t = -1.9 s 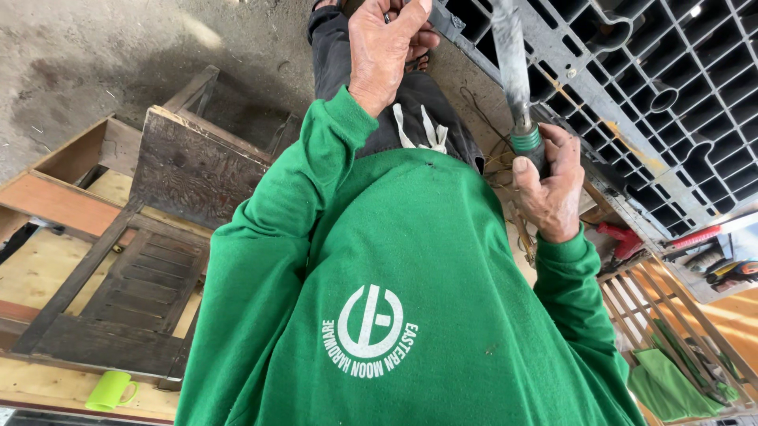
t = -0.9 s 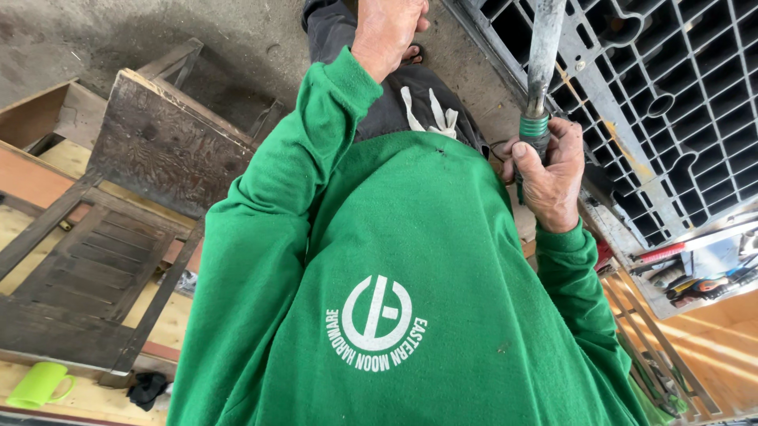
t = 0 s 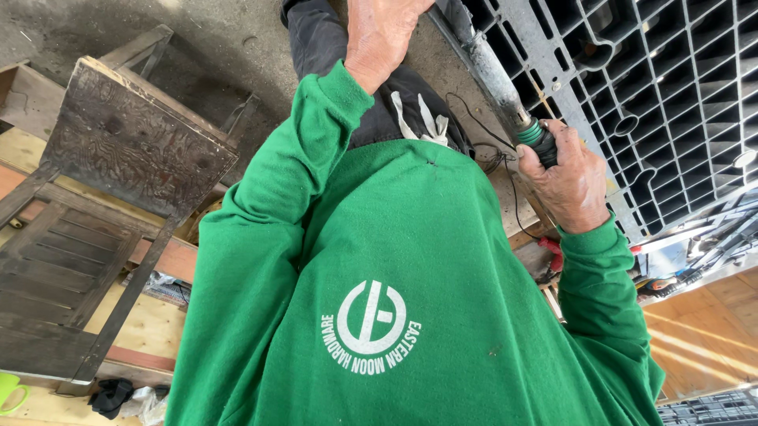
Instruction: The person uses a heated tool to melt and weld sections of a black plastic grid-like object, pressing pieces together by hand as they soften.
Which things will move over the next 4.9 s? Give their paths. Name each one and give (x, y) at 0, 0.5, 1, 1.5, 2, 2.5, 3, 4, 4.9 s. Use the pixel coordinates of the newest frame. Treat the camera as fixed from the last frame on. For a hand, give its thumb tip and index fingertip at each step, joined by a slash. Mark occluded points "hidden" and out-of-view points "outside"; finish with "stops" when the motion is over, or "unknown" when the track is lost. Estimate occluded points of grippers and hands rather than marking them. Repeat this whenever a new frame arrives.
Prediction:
green-handled soldering iron: (512, 104) (516, 98) (523, 115) (530, 101) (539, 100) (536, 97) (530, 97) (538, 103) (536, 110)
dark gray plastic strip: hidden hidden (404, 2) (404, 11) (414, 17) (431, 40) (427, 46) (436, 48) (434, 47)
left hand: (422, 3)/(429, 3) (422, 6)/outside (427, 16)/(404, 38) (417, 24)/(396, 48) (426, 27)/(405, 47) (420, 30)/(418, 28) (416, 35)/(416, 32) (412, 44)/(424, 29) (417, 46)/(421, 47)
right hand: (516, 142)/(544, 113) (530, 143)/(554, 117) (542, 157)/(572, 136) (557, 144)/(594, 127) (569, 141)/(604, 126) (570, 140)/(602, 128) (553, 138)/(589, 118) (567, 146)/(598, 131) (564, 154)/(603, 139)

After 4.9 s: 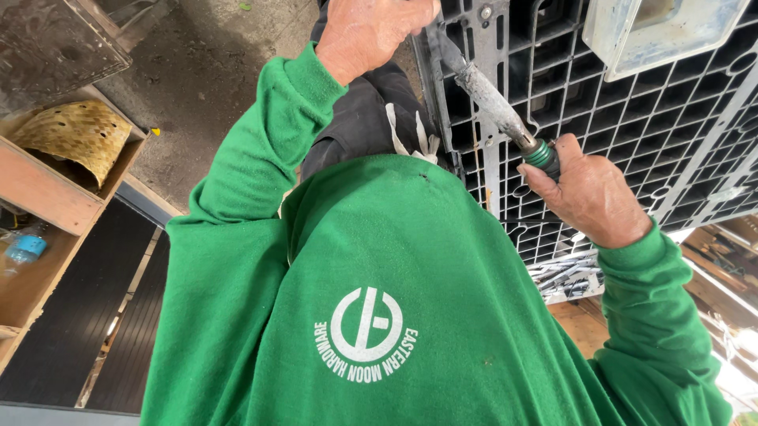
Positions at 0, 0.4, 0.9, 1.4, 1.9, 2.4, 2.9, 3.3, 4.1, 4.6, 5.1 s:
green-handled soldering iron: (512, 122) (514, 113) (515, 110) (516, 109) (528, 115) (511, 116) (514, 113) (519, 108) (522, 102) (517, 104) (516, 102)
left hand: (416, 19)/(419, 21) (417, 14)/(419, 16) (415, 10)/(421, 10) (414, 7)/(431, 2) (415, 2)/outside (417, 1)/outside (420, 5)/(423, 9) (414, 5)/(422, 6) (417, 3)/(426, 2) stops
right hand: (526, 171)/(561, 165) (532, 162)/(569, 155) (534, 162)/(567, 156) (535, 159)/(569, 152) (540, 168)/(571, 158) (528, 166)/(556, 156) (531, 165)/(568, 156) (540, 160)/(577, 147) (545, 151)/(580, 144) (539, 152)/(574, 145) (535, 147)/(570, 138)

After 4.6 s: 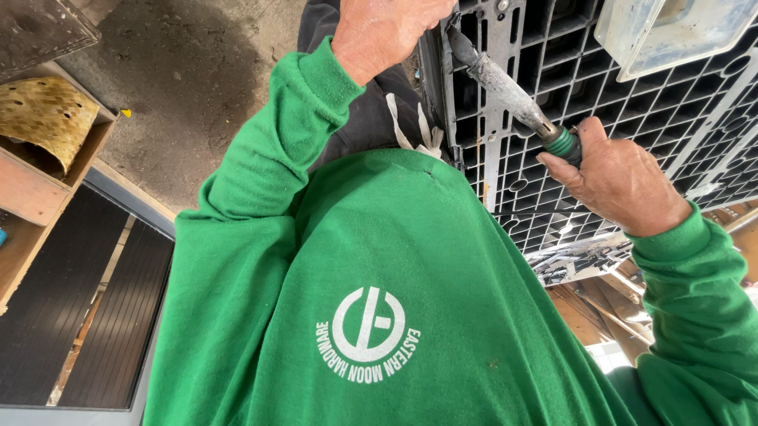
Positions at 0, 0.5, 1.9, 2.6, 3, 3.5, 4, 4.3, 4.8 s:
green-handled soldering iron: (529, 114) (528, 111) (512, 122) (514, 117) (513, 113) (507, 122) (457, 108) (442, 121) (429, 114)
dark gray plastic strip: hidden hidden hidden hidden hidden (443, 23) outside outside outside
left hand: (431, 10)/(439, 9) (436, 7)/(441, 7) (430, 3)/(439, 1) (428, 2)/outside (426, 1)/outside (419, 6)/(438, 2) outside outside outside
right hand: (549, 163)/(583, 157) (545, 157)/(579, 149) (521, 168)/(554, 159) (526, 163)/(560, 154) (528, 161)/(562, 155) (519, 171)/(540, 161) (456, 165)/(482, 150) (421, 172)/(458, 157) (419, 154)/(445, 138)

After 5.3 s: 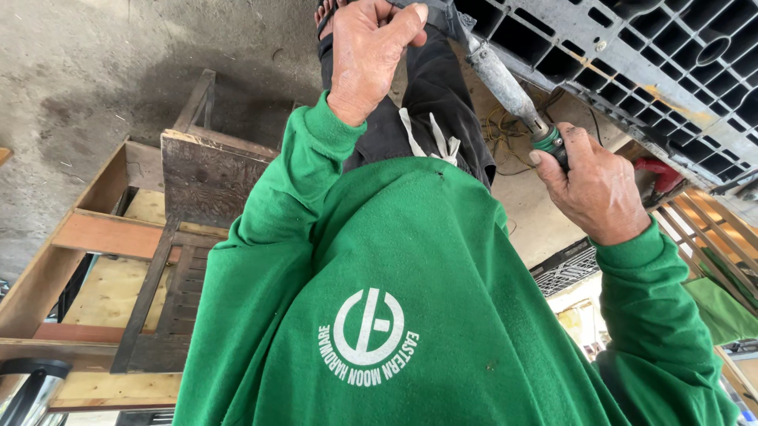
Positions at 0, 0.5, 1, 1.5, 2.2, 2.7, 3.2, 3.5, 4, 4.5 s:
green-handled soldering iron: (522, 109) (519, 112) (515, 111) (522, 107) (528, 102) (527, 104) (523, 95) (522, 90) (560, 67) (565, 46)
left hand: (418, 14)/(412, 40) (418, 11)/(410, 35) (416, 12)/(410, 35) (414, 12)/(407, 38) (414, 8)/(412, 26) (410, 5)/(411, 19) (409, 7)/(407, 22) (408, 7)/(407, 24) (386, 20)/(386, 26) (476, 91)/(467, 54)
right hand: (534, 156)/(560, 128) (533, 158)/(556, 132) (525, 156)/(554, 138) (536, 153)/(563, 131) (537, 144)/(573, 131) (539, 150)/(579, 143) (534, 139)/(573, 127) (535, 137)/(573, 124) (550, 121)/(546, 117) (564, 109)/(569, 96)

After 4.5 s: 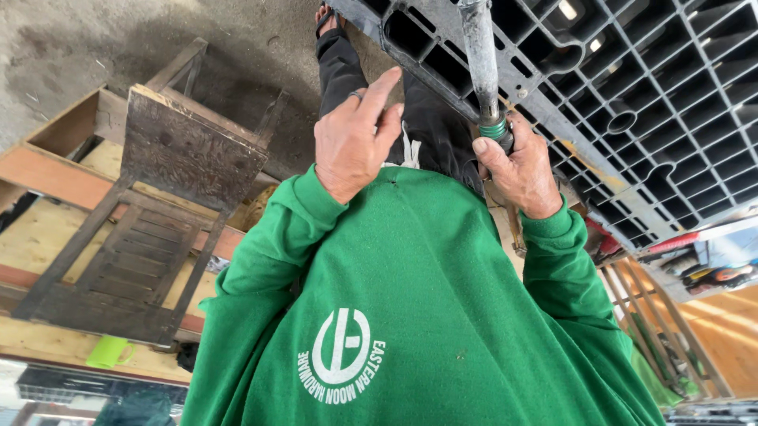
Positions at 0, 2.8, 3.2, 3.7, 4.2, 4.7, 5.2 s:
green-handled soldering iron: (487, 90) (425, 89) (474, 101) (462, 82) (452, 74) (443, 53) (447, 33)
right hand: (477, 143)/(488, 135) (439, 133)/(443, 152) (479, 147)/(502, 137) (481, 131)/(507, 105) (478, 119)/(505, 83) (473, 95)/(507, 61) (481, 70)/(511, 30)

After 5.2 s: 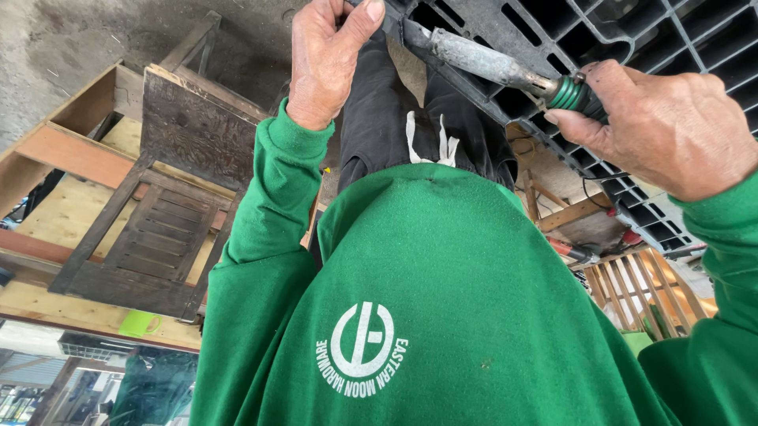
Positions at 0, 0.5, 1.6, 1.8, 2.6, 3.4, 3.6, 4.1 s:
green-handled soldering iron: (521, 77) (523, 67) (525, 66) (526, 72) (526, 126) (463, 131) (462, 132) (463, 117)
dark gray plastic strip: (390, 17) (388, 14) (384, 25) (389, 26) (388, 25) (382, 29) (385, 28) outside
left hand: (373, 6)/(366, 32) (370, 3)/(363, 28) (370, 7)/(367, 27) (374, 7)/(367, 31) (371, 10)/(362, 35) (368, 21)/(355, 39) (372, 19)/(357, 39) (365, 1)/outside
right hand: (555, 123)/(596, 82) (560, 110)/(600, 66) (567, 111)/(605, 66) (564, 118)/(610, 79) (553, 178)/(586, 159) (474, 184)/(488, 164) (473, 182)/(485, 168) (470, 171)/(487, 161)

